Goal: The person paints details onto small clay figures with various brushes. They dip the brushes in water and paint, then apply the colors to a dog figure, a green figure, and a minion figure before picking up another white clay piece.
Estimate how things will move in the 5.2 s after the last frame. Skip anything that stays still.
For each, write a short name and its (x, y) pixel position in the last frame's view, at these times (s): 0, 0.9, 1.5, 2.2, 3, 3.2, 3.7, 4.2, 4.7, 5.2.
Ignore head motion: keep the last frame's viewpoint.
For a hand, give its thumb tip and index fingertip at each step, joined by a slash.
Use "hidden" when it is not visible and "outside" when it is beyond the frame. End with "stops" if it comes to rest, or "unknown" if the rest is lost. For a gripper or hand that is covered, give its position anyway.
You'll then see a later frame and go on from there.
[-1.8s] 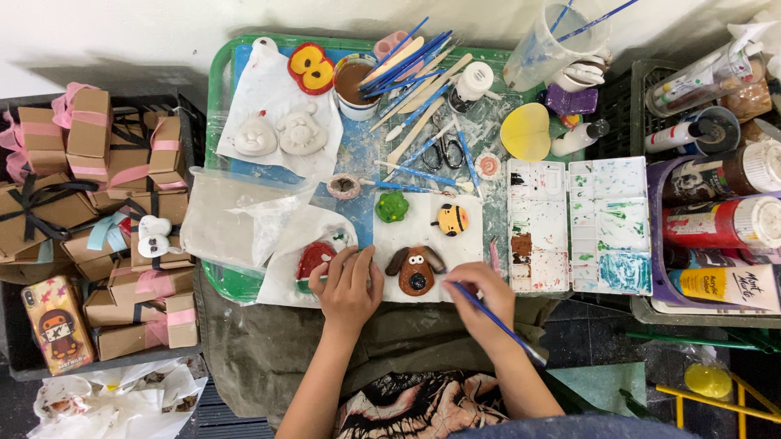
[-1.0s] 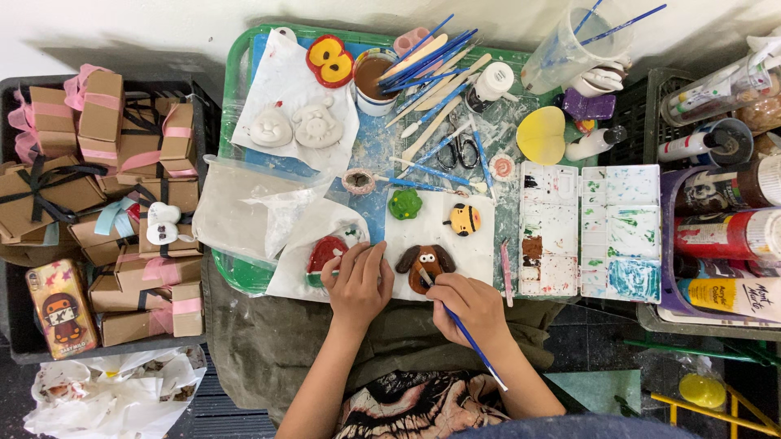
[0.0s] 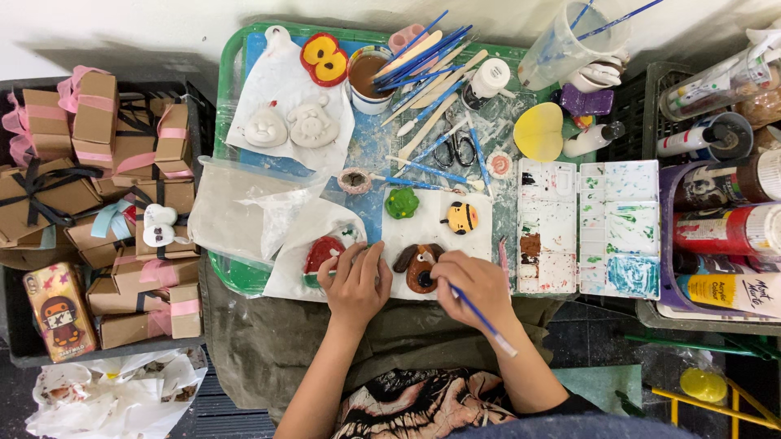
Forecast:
blue-handled flat paintbrush: (471, 307) (539, 262) (502, 306) (580, 312) (589, 288) (596, 290) (603, 292) (578, 298) (479, 244) (485, 247)
green clay figure: (402, 202) (402, 202) (402, 202) (402, 202) (407, 202) (410, 204) (412, 210) (413, 216) stops
left hand: (378, 255)/(377, 242) (378, 254)/(377, 242) (376, 254)/(377, 242) (376, 255)/(375, 243) (410, 219)/(407, 175) (409, 223)/(412, 179) (408, 228)/(435, 206) (384, 255)/(390, 234) (385, 269)/(387, 252) (386, 269)/(384, 250)
right hand: (440, 274)/(437, 273) (520, 254)/(505, 261) (468, 277)/(464, 273) (550, 284)/(541, 275) (579, 272)/(566, 273) (588, 274)/(575, 273) (591, 276)/(587, 272) (561, 271)/(560, 266) (451, 244)/(479, 226) (454, 240)/(486, 225)

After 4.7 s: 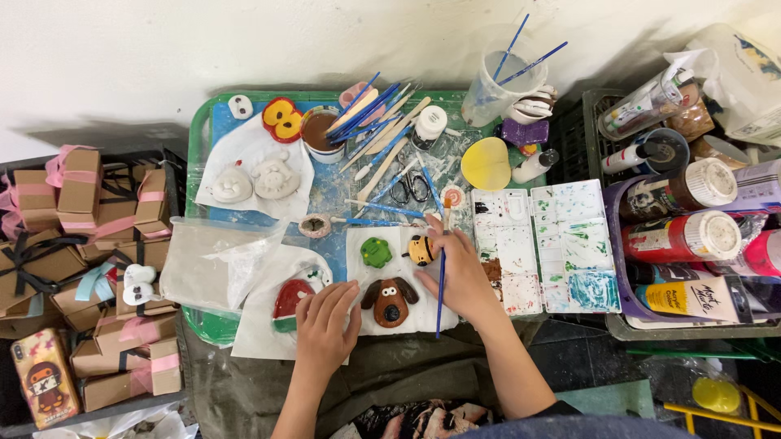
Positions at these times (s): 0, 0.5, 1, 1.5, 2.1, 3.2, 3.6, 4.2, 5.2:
blue-handled flat paintbrush: (442, 271) (448, 273) (589, 301) (529, 287) (481, 294) (433, 301) (404, 321) (399, 340) (399, 337)
left hand: (355, 304)/(353, 287) (356, 303)/(348, 285) (354, 303)/(349, 286) (350, 308)/(348, 309) (300, 322)/(299, 315) (320, 325)/(330, 308) (332, 322)/(331, 309) (357, 271)/(355, 246) (359, 267)/(363, 245)
right hand: (417, 273)/(438, 253) (420, 269)/(445, 252) (567, 272)/(574, 270) (526, 276)/(508, 278) (462, 284)/(461, 287) (402, 298)/(397, 297) (375, 319)/(383, 321) (364, 330)/(376, 328) (366, 328)/(377, 325)

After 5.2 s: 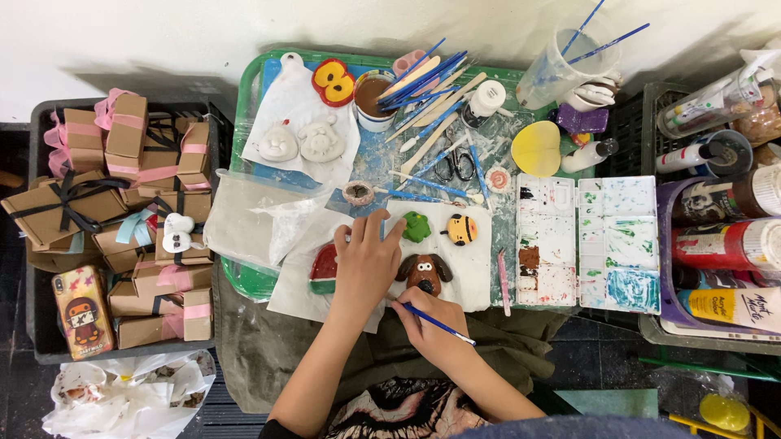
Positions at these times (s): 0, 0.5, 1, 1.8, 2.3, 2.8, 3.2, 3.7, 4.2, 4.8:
blue-handled flat paintbrush: (427, 317) (427, 322) (458, 313) (460, 297) (458, 291) (537, 279) (556, 289) (631, 296) (626, 293) (620, 286)
left hand: (393, 243)/(399, 222) (405, 239)/(411, 213) (349, 280)/(345, 274) (361, 330)/(361, 314) (365, 334)/(362, 317) (388, 278)/(379, 252) (425, 247)/(401, 216) (418, 241)/(407, 207) (410, 242)/(415, 209) (415, 239)/(417, 206)
right hand: (394, 304)/(406, 303) (394, 308)/(405, 307) (416, 300)/(420, 299) (419, 296)/(423, 298) (417, 285)/(421, 290) (533, 269)/(519, 262) (547, 283)/(538, 277) (636, 288)/(620, 287) (597, 269)/(600, 271) (598, 260)/(599, 260)

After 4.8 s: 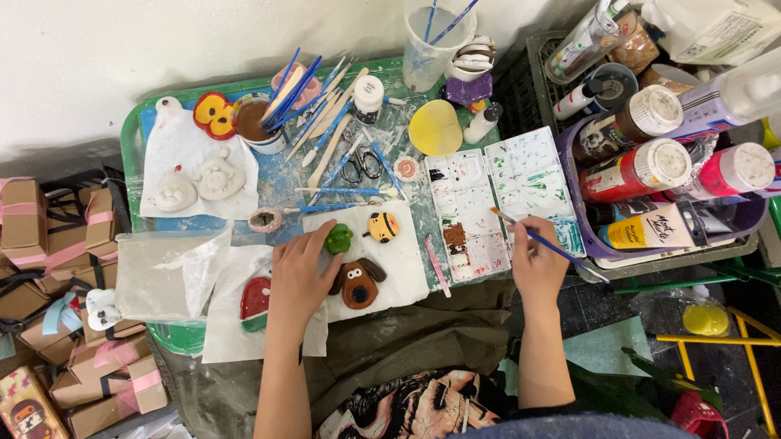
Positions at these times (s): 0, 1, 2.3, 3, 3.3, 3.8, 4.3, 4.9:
blue-handled flat paintbrush: (545, 244) (561, 236) (434, 225) (408, 229) (419, 234) (403, 226) (414, 228) (416, 231)
left hand: (340, 254)/(331, 222) (340, 254)/(329, 221) (338, 279)/(330, 262) (358, 295)/(333, 259) (358, 303)/(332, 257) (252, 338)/(251, 299) (197, 330)/(200, 310) (199, 328)/(202, 310)
right hand: (520, 224)/(522, 224) (529, 221)/(529, 225) (402, 223)/(401, 222) (374, 229)/(375, 226) (384, 233)/(386, 232) (369, 228)/(371, 226) (382, 228)/(384, 227) (382, 230)/(384, 228)

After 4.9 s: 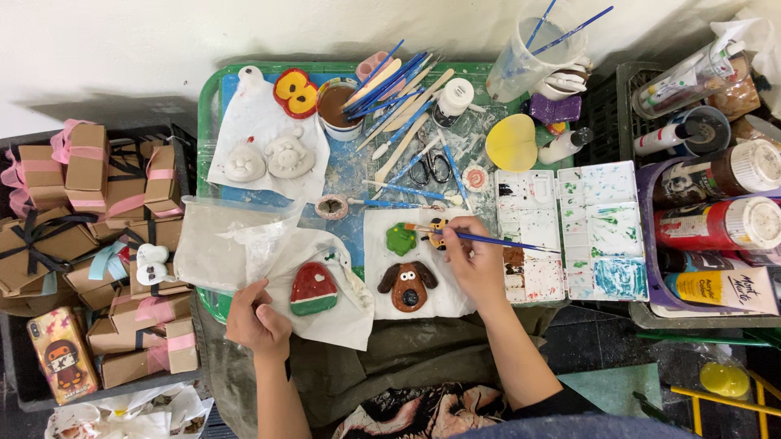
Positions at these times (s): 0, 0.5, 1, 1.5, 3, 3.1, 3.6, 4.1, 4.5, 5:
blue-handled flat paintbrush: (481, 239) (482, 240) (497, 231) (424, 172) (470, 241) (466, 260) (479, 255) (435, 230) (460, 262) (420, 241)
right hand: (446, 232)/(447, 230) (446, 233)/(448, 232) (461, 227)/(462, 223) (405, 194)/(406, 204) (435, 235)/(435, 231) (434, 255)/(434, 247) (443, 247)/(442, 242) (412, 233)/(411, 233) (431, 253)/(439, 234) (398, 259)/(406, 216)

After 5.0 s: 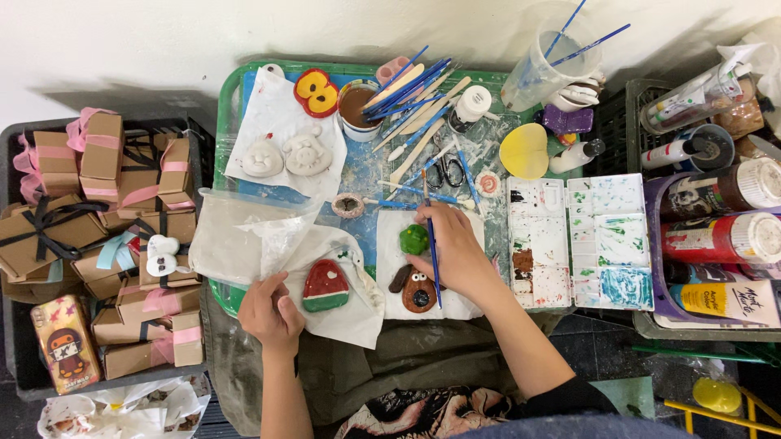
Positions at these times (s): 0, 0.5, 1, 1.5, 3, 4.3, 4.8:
blue-handled flat paintbrush: (432, 241) (457, 249) (471, 272) (460, 263) (508, 304) (488, 291) (491, 296)
green clay figure: (414, 239) (423, 251) (428, 284) (412, 272) (392, 259) (385, 255) (387, 254)
left hand: (281, 287)/(282, 273) (325, 285)/(320, 274) (411, 308)/(412, 265) (412, 292)/(404, 251) (403, 276)/(377, 247) (392, 271)/(379, 242) (395, 272)/(381, 242)
right hand: (409, 259)/(419, 216) (417, 273)/(440, 232) (433, 312)/(456, 256) (425, 286)/(445, 242) (474, 287)/(460, 284) (463, 283)/(447, 278) (462, 286)/(449, 281)

